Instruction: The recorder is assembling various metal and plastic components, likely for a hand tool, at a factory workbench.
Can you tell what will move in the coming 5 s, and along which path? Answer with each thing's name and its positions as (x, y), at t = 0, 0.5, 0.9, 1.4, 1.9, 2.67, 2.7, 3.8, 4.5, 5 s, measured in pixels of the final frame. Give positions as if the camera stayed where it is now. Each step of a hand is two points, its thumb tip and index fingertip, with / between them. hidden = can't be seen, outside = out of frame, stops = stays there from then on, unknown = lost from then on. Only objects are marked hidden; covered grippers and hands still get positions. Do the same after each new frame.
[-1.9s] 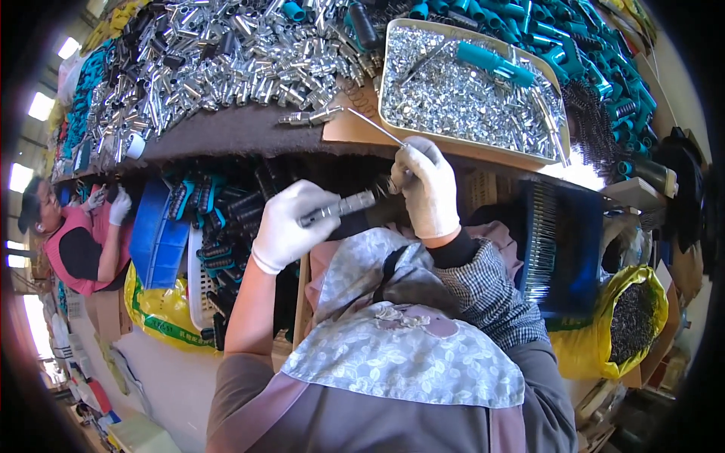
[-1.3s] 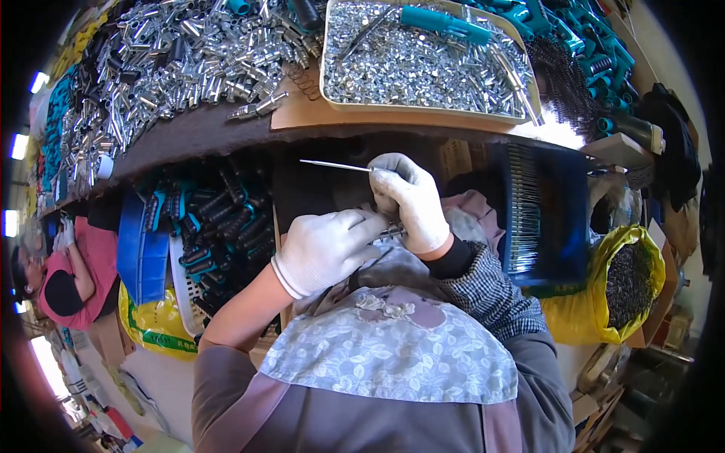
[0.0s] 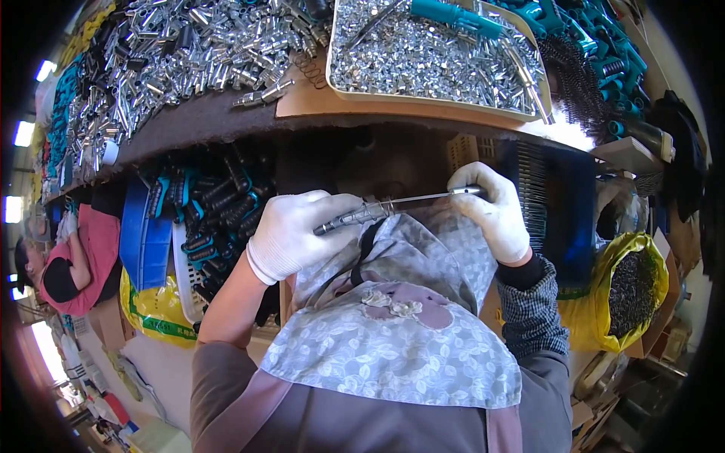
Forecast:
slotted steel barrel: (353, 217) (366, 225) (362, 228) (373, 230) (373, 229) (380, 224) (380, 224) (391, 213) (377, 221) (363, 241)
thin steel firing pin rod: (436, 196) (431, 206) (430, 210) (422, 218) (415, 215) hidden hidden hidden hidden hidden
short wide coil spring: (383, 210) (398, 217) (395, 220) (394, 225) (394, 223) (399, 219) (399, 218) hidden (397, 219) hidden
teal slotted plastic sleeve: (455, 17) (455, 17) (455, 17) (455, 17) (455, 17) (455, 17) (455, 17) (462, 13) (460, 214) (406, 240)
left hand: (347, 233)/(351, 204) (360, 241)/(373, 210) (361, 242)/(374, 213) (370, 247)/(381, 220) (374, 245)/(381, 217) (377, 242)/(389, 209) (377, 243)/(390, 209) (378, 236)/(384, 211) (373, 241)/(386, 210) (384, 261)/(398, 215)
right hand: (455, 198)/(454, 192) (423, 219)/(420, 207) (422, 222)/(420, 210) (404, 232)/(411, 211) (411, 221)/(412, 209) (435, 199)/(392, 191) (436, 199)/(393, 190) (479, 25)/(479, 5) (471, 230)/(462, 198) (420, 247)/(405, 216)

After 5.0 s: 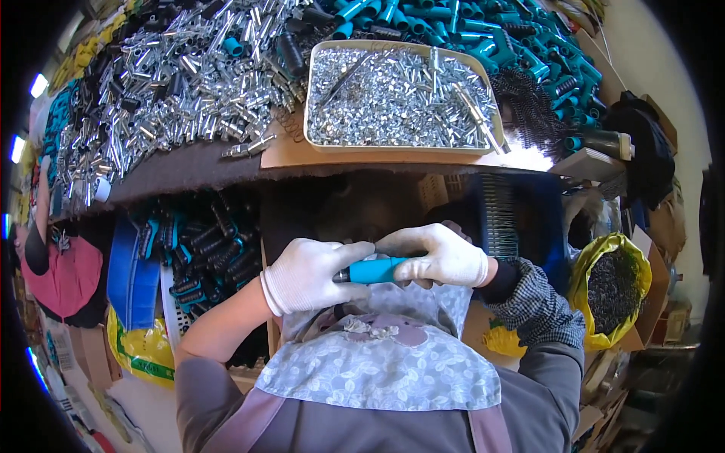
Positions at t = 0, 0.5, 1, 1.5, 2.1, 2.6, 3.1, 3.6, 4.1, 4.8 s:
slotted steel barrel: (342, 275) (361, 260) (381, 243) hidden hidden hidden (361, 231) (362, 231) hidden hidden
teal slotted plastic sleeve: (379, 271) (364, 280) (377, 245) (349, 260) (369, 266) (353, 249) (360, 231) (361, 230) (355, 250) (352, 246)
left hand: (362, 292)/(371, 250) (375, 295)/(385, 261) (369, 270)/(370, 232) (357, 273)/(358, 243) (363, 285)/(365, 250) (351, 262)/(357, 231) (351, 254)/(349, 217) (342, 253)/(345, 214) (348, 261)/(356, 200) (364, 261)/(355, 213)
right hand: (393, 275)/(378, 251) (376, 283)/(362, 252) (414, 89)/(412, 85) (373, 256)/(373, 249) (380, 274)/(384, 261) (364, 235)/(374, 215) (383, 100)/(390, 96) (369, 165)/(368, 157) (361, 242)/(362, 226) (379, 248)/(366, 228)

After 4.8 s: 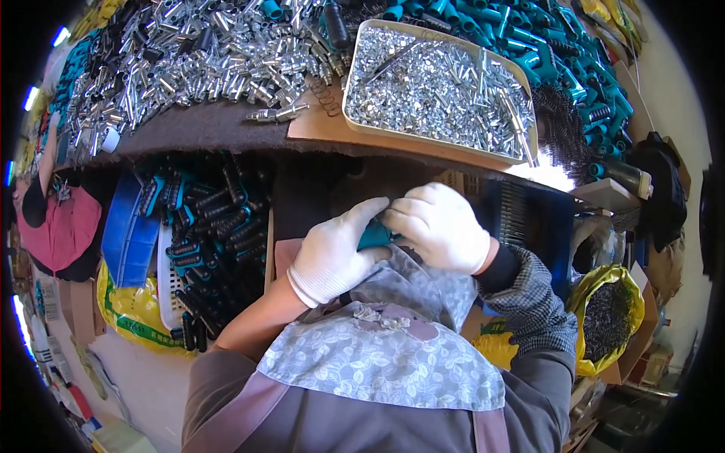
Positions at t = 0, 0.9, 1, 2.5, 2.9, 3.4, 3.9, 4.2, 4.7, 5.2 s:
slotted steel barrel: hidden hidden hidden (338, 227) (339, 243) (362, 277) hidden hidden hidden hidden
teal slotted plastic sleeve: (375, 234) (390, 191) (389, 193) (352, 150) (357, 169) (385, 244) (420, 238) (411, 224) (369, 196) (341, 160)
black rubber grip sleeve: hidden hidden hidden (432, 31) (432, 78) (413, 205) (419, 238) (408, 225) (377, 193) (333, 173)
long dark coil spring: hidden hidden hidden hidden hidden hidden (530, 107) (536, 101) (466, 112) (360, 140)
teal and black pistol handle: (334, 27) (334, 27) (334, 27) (334, 27) (334, 27) (334, 27) (334, 27) (334, 27) (334, 27) (342, 0)
left hand: (381, 251)/(380, 201) (374, 228)/(374, 195) (376, 230)/(373, 196) (323, 159)/(360, 155) (339, 178)/(365, 171) (386, 229)/(400, 221) (419, 266)/(419, 224) (419, 253)/(405, 214) (391, 222)/(375, 172) (334, 198)/(325, 160)
right hand: (399, 240)/(391, 218) (397, 218)/(404, 213) (392, 218)/(398, 214) (443, 27)/(438, 20) (448, 87)/(435, 60) (413, 219)/(419, 171) (518, 109)/(522, 107) (528, 109)/(531, 102) (412, 180)/(410, 171) (314, 20)/(324, 12)

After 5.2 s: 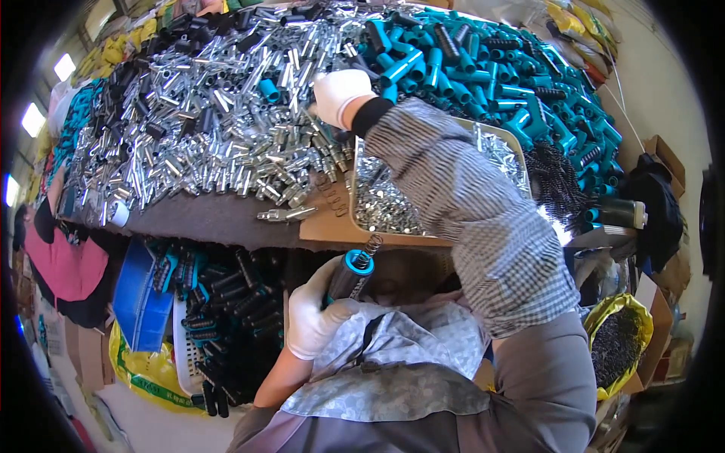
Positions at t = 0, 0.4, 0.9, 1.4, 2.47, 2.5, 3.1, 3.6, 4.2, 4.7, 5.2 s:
slotted steel barrel: hidden hidden hidden (318, 362) hidden hidden hidden hidden (349, 300) (356, 295) (369, 310)
teal slotted plastic sleeve: (356, 267) (332, 281) (378, 315) (345, 359) (341, 326) (350, 341) hidden hidden (380, 319) (382, 312) (397, 323)
black rubber grip sleeve: (349, 280) (326, 294) (382, 314) (384, 348) (360, 312) (368, 332) (371, 358) (364, 335) hidden hidden hidden
long dark coil spring: (372, 247) (344, 260) (417, 296) hidden hidden hidden hidden hidden hidden hidden hidden
teal and black pistol handle: (340, 90) (348, 65) (474, 289) (455, 305) (421, 297) (429, 317) (436, 347) (393, 331) (425, 349) (441, 310) (470, 316)
stepped steel nozzle: (272, 215) (272, 215) (272, 215) (272, 215) (272, 215) (272, 215) (272, 215) (272, 215) (275, 216) (321, 287) (338, 307)
left hand: (355, 312)/(339, 260) (329, 330)/(324, 280) (386, 341)/(375, 293) (379, 363)/(387, 343) (356, 337)/(345, 320) (358, 348)/(350, 333) (361, 350)/(360, 335) (361, 343)/(356, 331) (278, 224)/(282, 209) (308, 281)/(310, 274) (346, 306)/(343, 298)
right hand: (314, 106)/(323, 95) (357, 97)/(372, 54) (477, 302)/(466, 270) (438, 344)/(418, 344) (474, 302)/(447, 277) (468, 304)/(444, 282) (460, 318)/(430, 300) (418, 337)/(408, 327) (380, 338)/(369, 311) (372, 323)/(364, 284) (387, 331)/(381, 299)

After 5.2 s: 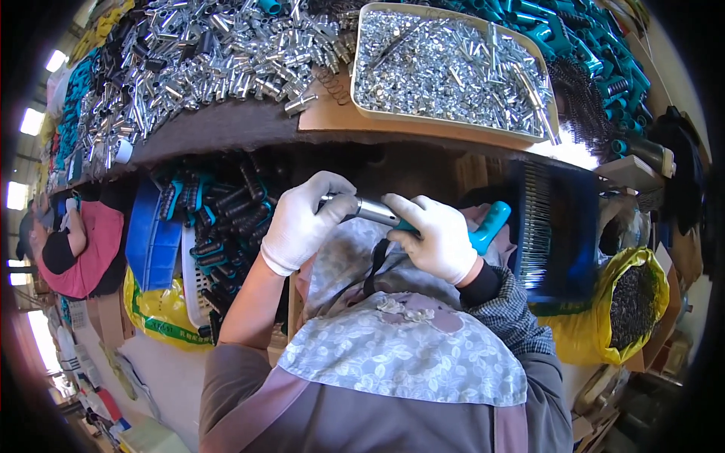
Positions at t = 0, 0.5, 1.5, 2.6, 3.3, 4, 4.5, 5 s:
slotted steel barrel: (375, 211) (384, 227) (398, 219) hidden hidden hidden hidden hidden
teal slotted plastic sleeve: (406, 226) (426, 236) (431, 230) hidden hidden hidden hidden hidden
teal and black pistol handle: (488, 228) (478, 231) (503, 233) (398, 227) (403, 216) hidden hidden hidden
stepped steel nozzle: (336, 200) (346, 217) (372, 212) hidden hidden hidden hidden hidden
left hand: (347, 200)/(345, 194) (347, 239)/(356, 197) (357, 225)/(364, 206) (391, 246)/(393, 221) (399, 233)/(399, 210) (411, 226)/(402, 223) (415, 220)/(407, 212) (408, 224)/(403, 217)
right hand: (394, 237)/(388, 197) (404, 247)/(393, 227) (408, 240)/(407, 212) (395, 226)/(396, 228) (398, 213)/(398, 214) (403, 188)/(399, 182) stops

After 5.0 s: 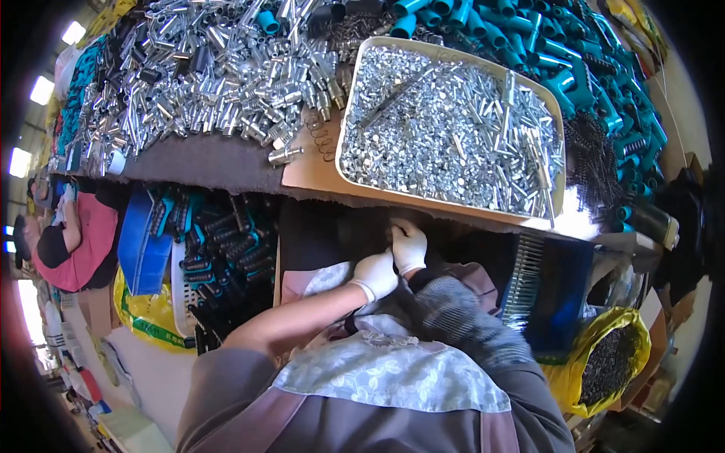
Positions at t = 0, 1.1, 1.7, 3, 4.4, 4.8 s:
second slotted steel barrel: hidden hidden hidden (230, 155) (283, 251) (380, 282)
second short wide coil spring: (322, 138) (322, 138) (322, 138) hidden hidden (413, 293)
left hand: (396, 265)/(391, 257) (179, 281)/(164, 275) (241, 156)/(247, 145) (227, 151)/(228, 121) (244, 249)/(239, 212) (359, 278)/(355, 242)
right hand: (396, 225)/(394, 219) (425, 245)/(417, 239) (442, 186)/(419, 175) (354, 149)/(345, 119) (382, 216)/(390, 195) (425, 299)/(414, 283)

